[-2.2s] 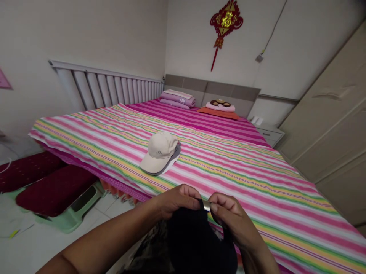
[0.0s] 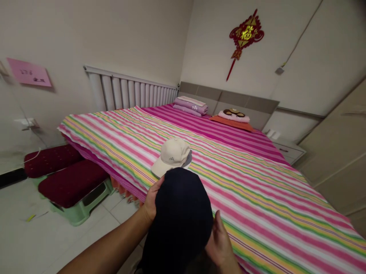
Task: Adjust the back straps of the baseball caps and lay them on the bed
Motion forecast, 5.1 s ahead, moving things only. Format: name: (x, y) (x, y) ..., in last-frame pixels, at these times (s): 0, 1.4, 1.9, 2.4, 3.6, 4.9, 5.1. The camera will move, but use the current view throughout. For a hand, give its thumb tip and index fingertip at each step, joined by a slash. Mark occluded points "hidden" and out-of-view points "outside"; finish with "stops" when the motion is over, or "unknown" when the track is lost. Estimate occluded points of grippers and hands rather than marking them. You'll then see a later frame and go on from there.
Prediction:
navy baseball cap: (180, 217) (176, 147) (173, 154) (173, 154) (176, 155) stops
left hand: (165, 177)/(179, 182) (161, 154)/(165, 149) (157, 165)/(159, 160) (157, 161)/(156, 160) (166, 156)/(165, 157) unknown

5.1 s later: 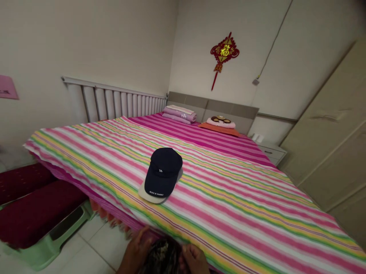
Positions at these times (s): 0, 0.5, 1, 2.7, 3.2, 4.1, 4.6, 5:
navy baseball cap: (164, 171) (164, 171) (164, 171) (164, 170) (163, 170) (202, 249) (203, 247) (201, 269)
left hand: (152, 232)/(150, 225) (177, 232)/(177, 259) (163, 211)/(158, 238) (153, 193)/(151, 196) (153, 187)/(151, 189) (170, 266)/(175, 248) (169, 212)/(177, 205) (173, 214)/(181, 198)
right hand: (183, 241)/(184, 253) (229, 259)/outside outside unknown

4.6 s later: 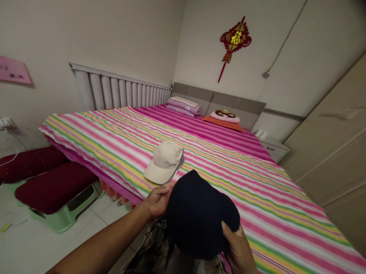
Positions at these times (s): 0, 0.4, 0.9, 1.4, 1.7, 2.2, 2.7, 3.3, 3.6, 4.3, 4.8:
navy baseball cap: (199, 215) (196, 228) (189, 240) (180, 248) (178, 247) (180, 250) (187, 253) (181, 248) (182, 250) (183, 251) (183, 254)
left hand: (172, 189)/(178, 184) (175, 189)/(183, 178) (183, 198)/(184, 194) (188, 205)/(190, 201) (190, 202)/(191, 200) (193, 204)/(192, 205) (201, 216)/(201, 205) (191, 199)/(194, 197) (192, 201)/(195, 198) (196, 206)/(197, 199) (196, 210)/(198, 203)
right hand: (222, 219)/(219, 204) (226, 239)/(220, 223) (229, 242)/(223, 235) (234, 224)/(224, 219) (224, 220)/(214, 221) (201, 210)/(204, 208) (202, 205)/(201, 203) (210, 208)/(212, 221) (208, 209)/(211, 222) (206, 208)/(208, 221) (206, 209)/(207, 222)

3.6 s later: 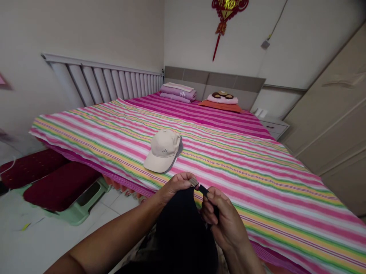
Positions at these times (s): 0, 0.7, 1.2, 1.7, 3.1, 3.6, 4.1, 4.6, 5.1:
navy baseball cap: (183, 230) (184, 231) (185, 234) (183, 234) (196, 246) (197, 247) (196, 246) (197, 246) (195, 243)
left hand: (190, 184)/(194, 182) (194, 189)/(195, 183) (195, 193)/(196, 186) (194, 193)/(196, 186) (210, 203)/(209, 193) (209, 204)/(209, 193) (207, 203)/(206, 193) (203, 204)/(206, 197) (196, 197)/(196, 197)
right hand: (207, 191)/(211, 202) (204, 190)/(207, 202) (205, 191)/(207, 202) (205, 192)/(206, 201) (219, 195)/(217, 204) (218, 197)/(218, 205) (219, 201)/(213, 207) (211, 203)/(212, 210) (217, 207)/(210, 222)

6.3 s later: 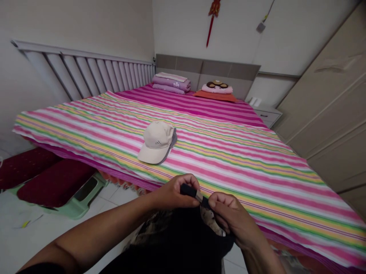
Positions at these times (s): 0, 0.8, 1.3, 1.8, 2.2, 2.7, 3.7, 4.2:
navy baseball cap: (197, 236) (199, 237) (198, 237) (198, 237) (198, 239) (199, 240) (196, 226) (197, 203)
left hand: (200, 205)/(198, 192) (195, 187)/(206, 199) (203, 205)/(205, 199) (197, 203)/(197, 202) (198, 214)/(199, 198) (199, 209)/(196, 197) (199, 178)/(195, 188) (194, 165)/(187, 170)
right hand: (208, 197)/(210, 211) (205, 201)/(211, 212) (205, 199)/(211, 211) (204, 200)/(205, 212) (203, 197)/(206, 212) (205, 198)/(202, 206) (205, 181)/(210, 192) (217, 174)/(215, 182)

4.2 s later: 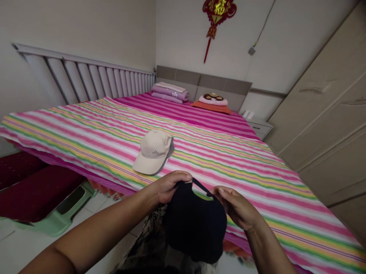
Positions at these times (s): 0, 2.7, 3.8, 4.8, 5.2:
navy baseball cap: (196, 222) (200, 197) (192, 206) (193, 208) (192, 196)
right hand: (216, 189)/(214, 198) (222, 195)/(213, 190) (219, 187)/(214, 179) (224, 173)/(223, 172) (218, 206)/(205, 206)

